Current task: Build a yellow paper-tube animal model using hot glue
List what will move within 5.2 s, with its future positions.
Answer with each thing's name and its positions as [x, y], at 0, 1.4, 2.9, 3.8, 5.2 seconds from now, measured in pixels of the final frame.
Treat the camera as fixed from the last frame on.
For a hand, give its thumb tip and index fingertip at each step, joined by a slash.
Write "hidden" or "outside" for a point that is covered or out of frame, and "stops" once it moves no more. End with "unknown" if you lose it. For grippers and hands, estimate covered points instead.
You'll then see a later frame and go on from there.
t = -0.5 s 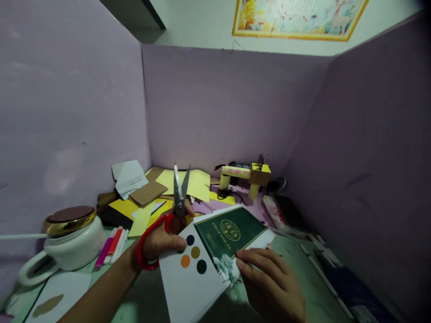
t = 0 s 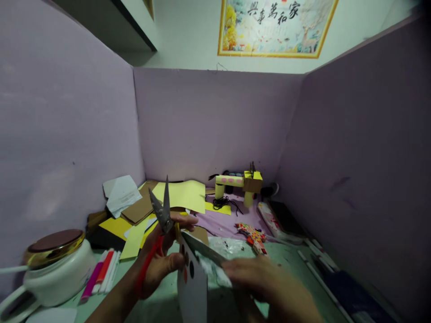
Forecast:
scissors with red and yellow handles: [165, 230] [166, 241] [167, 236] stops
green and white printed cardboard strip with brown back: [199, 266] outside [231, 304] [237, 322] outside
left hand: [183, 253]/[187, 224] [175, 256]/[168, 249] outside outside [217, 312]/[208, 320]

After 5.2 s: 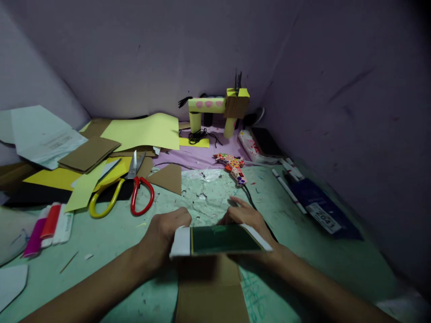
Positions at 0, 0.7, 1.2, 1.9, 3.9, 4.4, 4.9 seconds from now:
green and white printed cardboard strip with brown back: [214, 253] [211, 272] [211, 247] [217, 268] [206, 271] [223, 272] [197, 237]
right hand: [225, 229]/[228, 232] [223, 239]/[221, 236] [223, 230]/[220, 233] [229, 290]/[226, 252] unknown

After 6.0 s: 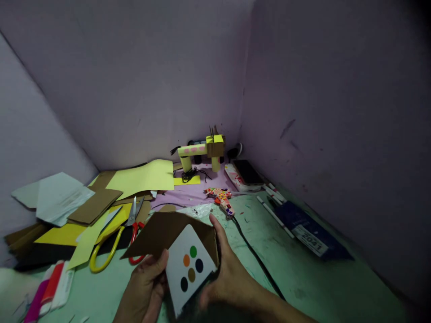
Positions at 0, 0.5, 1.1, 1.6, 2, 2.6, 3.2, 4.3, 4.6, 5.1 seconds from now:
green and white printed cardboard strip with brown back: [183, 256] [186, 257] [188, 257] [186, 252] [189, 247] [186, 257] [185, 259] [194, 264] [195, 270] [210, 302]
left hand: [174, 253]/[168, 249] [176, 255]/[169, 255] [173, 253]/[169, 265] [168, 250]/[165, 272] [158, 249]/[158, 256] [171, 262]/[168, 263] [169, 258]/[165, 255] [175, 253]/[171, 266] [173, 255]/[171, 265] [173, 272]/[183, 273]
right hand: [194, 320]/[212, 215] [194, 302]/[206, 222] [200, 299]/[206, 231] [206, 279]/[204, 225] [209, 267]/[209, 221] [203, 283]/[204, 229] [197, 302]/[205, 221] [202, 244]/[203, 237] [206, 239]/[205, 239] [227, 248]/[222, 231]

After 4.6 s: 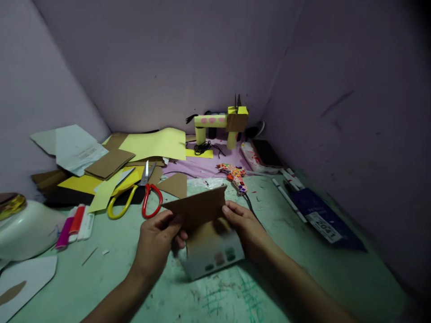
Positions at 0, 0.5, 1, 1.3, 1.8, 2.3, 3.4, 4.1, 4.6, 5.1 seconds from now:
green and white printed cardboard strip with brown back: [205, 231] [220, 259] [226, 283] [224, 283] [223, 282] [223, 277] [206, 218] [208, 216] [223, 271] [221, 273]
left hand: [185, 215]/[182, 224] [186, 229]/[195, 232] [182, 268]/[202, 254] [176, 282]/[203, 260] [180, 292]/[207, 261] [188, 246]/[205, 235] [194, 223]/[193, 221] [191, 224]/[191, 230] [184, 239]/[197, 234] [181, 242]/[196, 234]
right hand: [220, 207]/[218, 207] [241, 218]/[237, 202] [249, 246]/[228, 240] [247, 258]/[221, 246] [254, 264]/[225, 247] [273, 316]/[240, 285] [225, 239]/[229, 215] [198, 278]/[192, 241] [246, 280]/[236, 285] [205, 241]/[200, 224]

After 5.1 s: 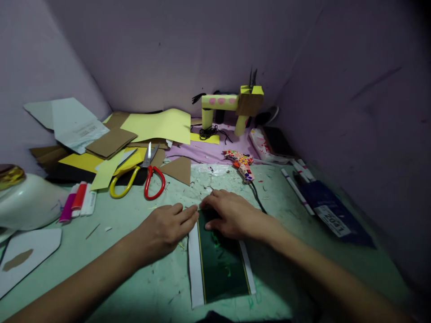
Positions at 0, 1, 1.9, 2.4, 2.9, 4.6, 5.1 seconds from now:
green and white printed cardboard strip with brown back: [221, 256] [212, 273] [249, 195] [201, 184] [220, 193] [245, 179] [248, 180]
left hand: [182, 224]/[198, 218] [198, 247]/[201, 228] [212, 186]/[218, 211] [199, 189]/[198, 180] [206, 211]/[204, 189] unknown
right hand: [207, 225]/[202, 209] [215, 262]/[210, 232] [278, 214]/[257, 197] [231, 192]/[217, 179] [230, 193]/[221, 180] [257, 178]/[249, 173] [259, 180]/[248, 175]

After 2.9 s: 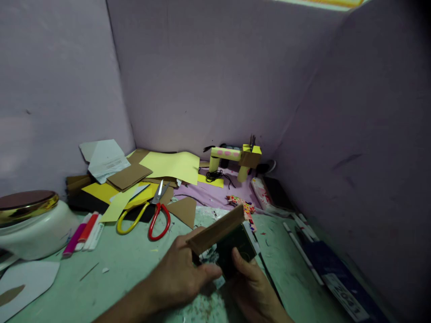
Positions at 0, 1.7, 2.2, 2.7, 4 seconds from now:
scissors with red and yellow handles: [154, 203] hidden hidden [186, 268] [187, 270]
green and white printed cardboard strip with brown back: [226, 244] [249, 232] [252, 234] [239, 240] [237, 239]
right hand: [236, 247]/[226, 230] [261, 233]/[253, 226] [262, 236]/[253, 229] [251, 247]/[245, 228] [249, 248]/[243, 225]

